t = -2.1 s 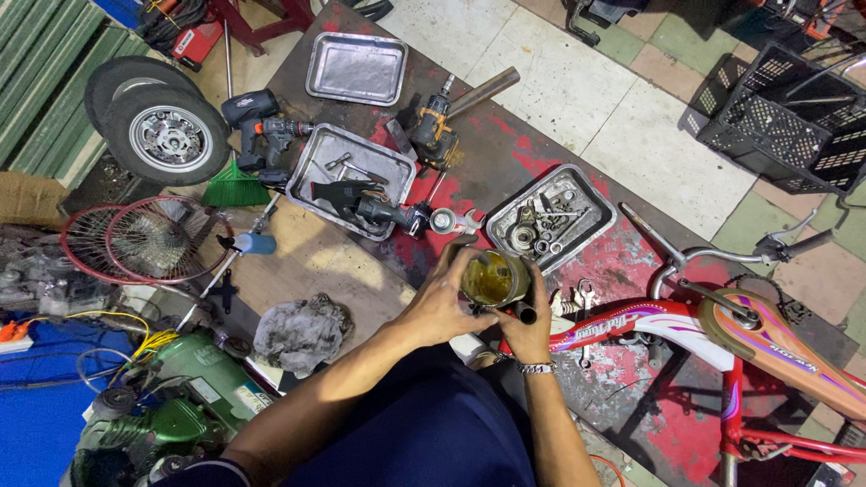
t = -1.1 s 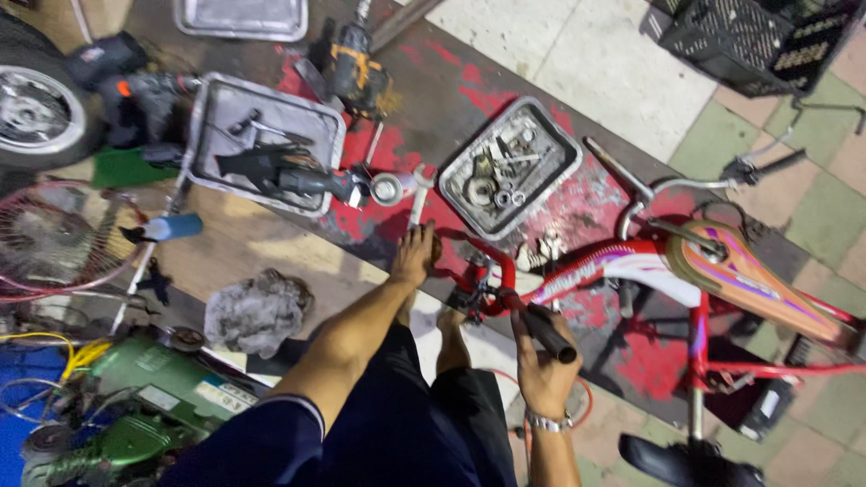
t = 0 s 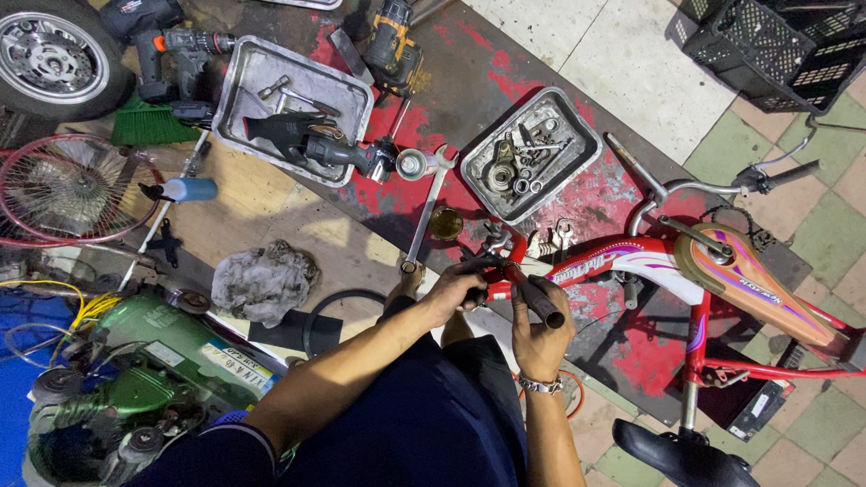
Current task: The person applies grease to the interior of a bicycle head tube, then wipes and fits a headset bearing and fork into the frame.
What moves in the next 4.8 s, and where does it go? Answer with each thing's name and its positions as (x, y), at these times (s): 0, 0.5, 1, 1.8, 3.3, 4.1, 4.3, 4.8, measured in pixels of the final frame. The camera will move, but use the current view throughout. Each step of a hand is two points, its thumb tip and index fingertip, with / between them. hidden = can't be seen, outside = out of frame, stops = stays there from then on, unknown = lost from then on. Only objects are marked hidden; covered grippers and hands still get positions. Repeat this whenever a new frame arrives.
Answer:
red bicycle fork: (513, 272) (511, 272) (513, 273) (515, 273) (511, 270) (515, 268) (515, 264) (525, 250)
left hand: (479, 283)/(493, 264) (462, 309)/(481, 282) (472, 304)/(498, 265) (475, 317)/(489, 273) (476, 308)/(495, 264) (478, 308)/(498, 263) (478, 309)/(479, 281) (446, 243)/(450, 214)
right hand: (515, 290)/(532, 283) (515, 288)/(532, 282) (514, 288)/(533, 280) (517, 288)/(536, 281) (515, 286)/(533, 280) (518, 285)/(535, 280) (518, 283)/(537, 276) (531, 275)/(547, 269)

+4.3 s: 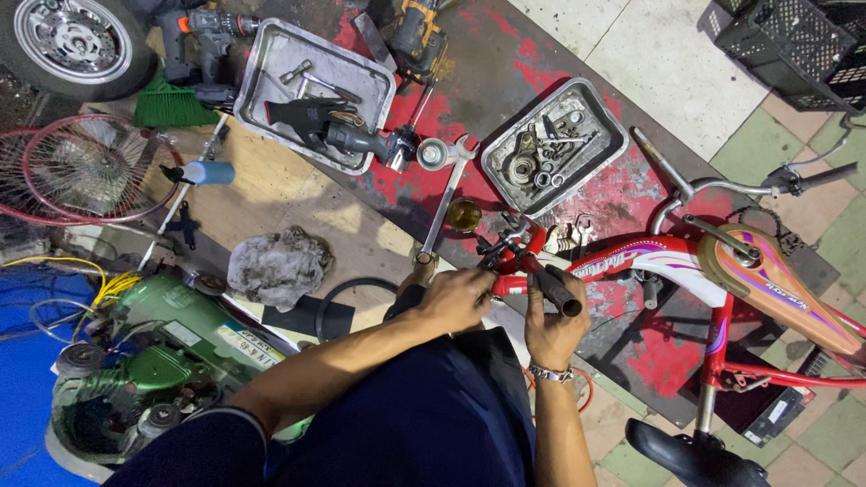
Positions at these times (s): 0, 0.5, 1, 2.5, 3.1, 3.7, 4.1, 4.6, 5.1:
red bicycle fork: (528, 258) (538, 244) (544, 227) (533, 251) (549, 258) (557, 285) (554, 278) stops
left hand: (489, 302)/(490, 274) (458, 233)/(463, 203) (473, 224)/(460, 200) (476, 222)/(491, 213) (484, 208)/(495, 206) (503, 259)/(528, 250) (503, 265)/(523, 258) (501, 277)/(534, 260) (503, 277)/(523, 258)
right hand: (531, 278)/(551, 271) (544, 270)/(561, 264) (542, 259)/(561, 247) (528, 277)/(544, 265) (538, 281)/(553, 270) (565, 297)/(577, 292) stops

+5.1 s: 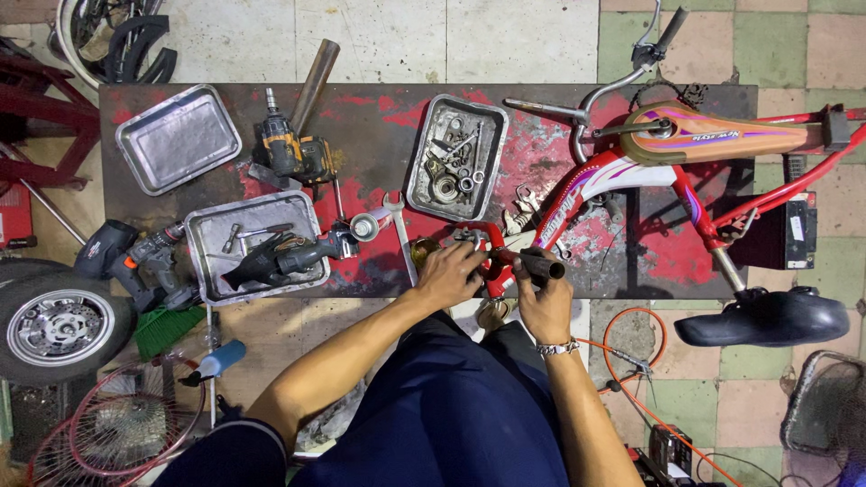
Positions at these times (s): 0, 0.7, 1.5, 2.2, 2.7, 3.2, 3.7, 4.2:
left hand: (476, 276)/(483, 252) (478, 303)/(481, 279) (472, 299)/(482, 276) (475, 247)/(483, 227) (481, 262)/(494, 239) (479, 271)/(494, 245) (477, 261)/(492, 240) (476, 274)/(489, 244)
right hand: (517, 261)/(530, 251) (517, 260)/(533, 248) (519, 257)/(533, 246) (519, 257)/(533, 249) (520, 257)/(534, 248) (520, 256)/(532, 248) (510, 266)/(514, 248) (503, 264)/(511, 242)

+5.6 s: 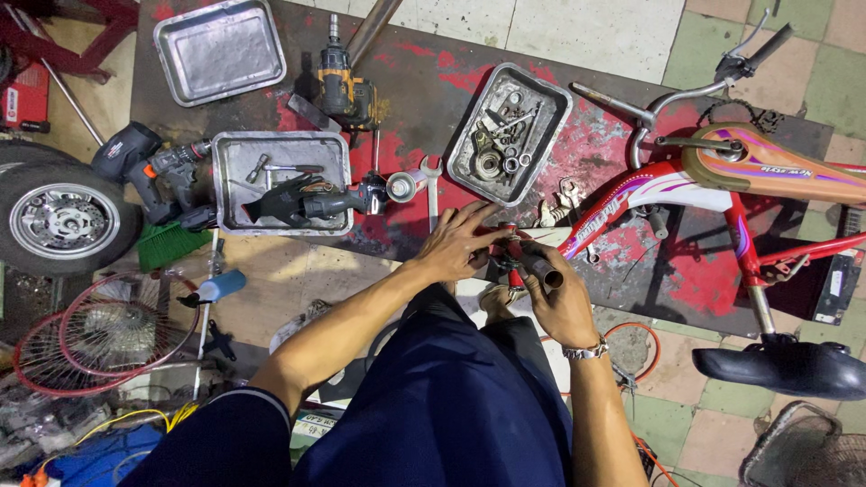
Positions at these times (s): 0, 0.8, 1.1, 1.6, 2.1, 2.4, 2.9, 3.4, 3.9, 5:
red bicycle fork: (513, 248) (541, 248) (547, 215) (522, 237) (540, 254) (527, 251) (505, 246) (505, 246) (505, 246) (513, 246)
left hand: (483, 257)/(512, 231) (527, 301)/(538, 254) outside/(538, 450) outside/(475, 454) (554, 218)/(554, 177) (584, 206)/(577, 173) (548, 173)/(529, 147) (555, 179)/(534, 156) (553, 179)/(527, 157) (512, 222)/(497, 204)
right hand: (521, 274)/(529, 247) (529, 262)/(539, 232) (555, 237)/(564, 224) (545, 251)/(548, 233) (515, 270)/(520, 252) (631, 297)/(613, 252) outside/(786, 429) outside outside (586, 341)/(587, 333)

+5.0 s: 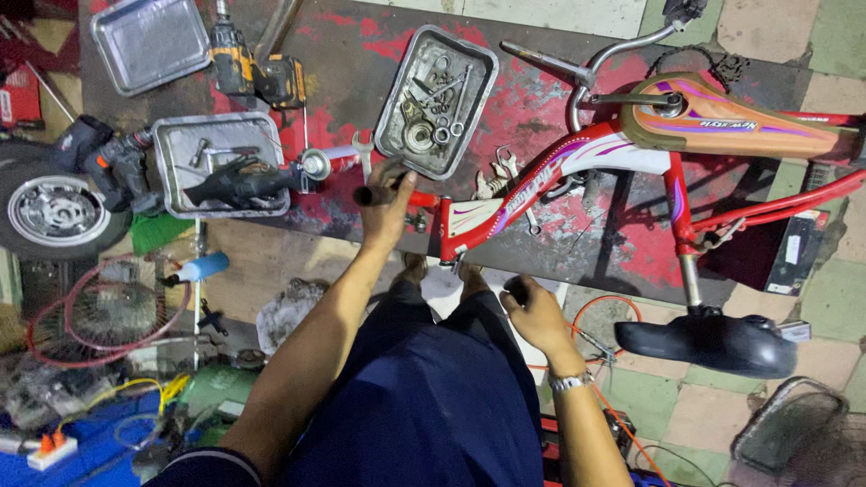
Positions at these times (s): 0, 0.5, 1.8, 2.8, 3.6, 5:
red bicycle fork: (403, 198) (418, 166) (426, 85) (432, 136) stops
red bicycle frame with saddle: (649, 158) (649, 158) (649, 158) (645, 152) (620, 149) (607, 221)
left hand: (411, 174)/(400, 158) (412, 125)/(413, 124) (470, 82)/(457, 55) (433, 225)/(419, 242) (408, 230)/(396, 241) (393, 235)/(376, 174)
right hand: (504, 294)/(510, 287) (515, 278)/(519, 270) (525, 281)/(527, 277) (633, 270)/(677, 248) (652, 262)/(671, 256) (678, 284)/(684, 285)

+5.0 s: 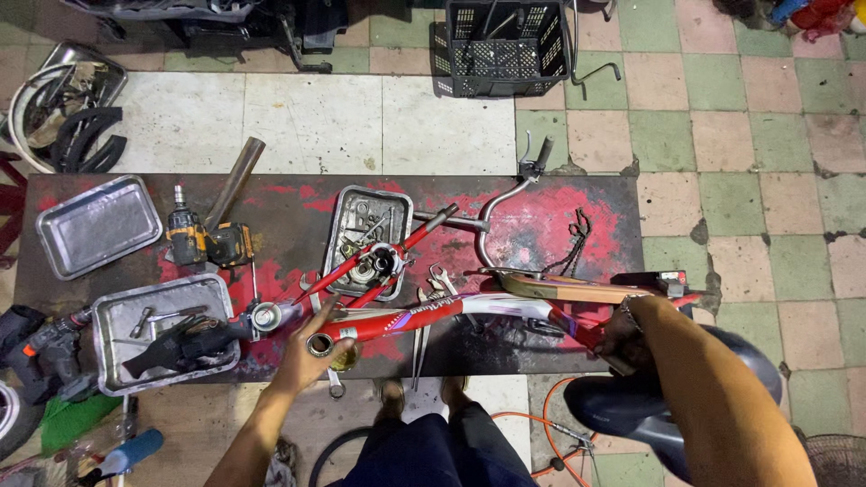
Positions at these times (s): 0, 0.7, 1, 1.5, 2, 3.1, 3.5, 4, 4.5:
red bicycle frame with saddle: (528, 310) (529, 322) (564, 345) (561, 357) (542, 318) (552, 285) (562, 280) (563, 279) (551, 275)
left hand: (355, 345)/(335, 294) (345, 348)/(334, 319) (386, 352)/(367, 329) (404, 373)/(383, 332) (394, 392)/(367, 323) (419, 297)/(438, 267) (414, 310)/(426, 286) (420, 310)/(424, 286) (421, 290)/(418, 275)
right hand: (602, 357)/(606, 357) (473, 375)/(486, 333) (427, 401)/(427, 387) (407, 376)/(391, 366) (444, 343)/(422, 340) (454, 348)/(440, 340) (448, 343)/(443, 333) (437, 345)/(438, 334) (441, 334)/(430, 326)

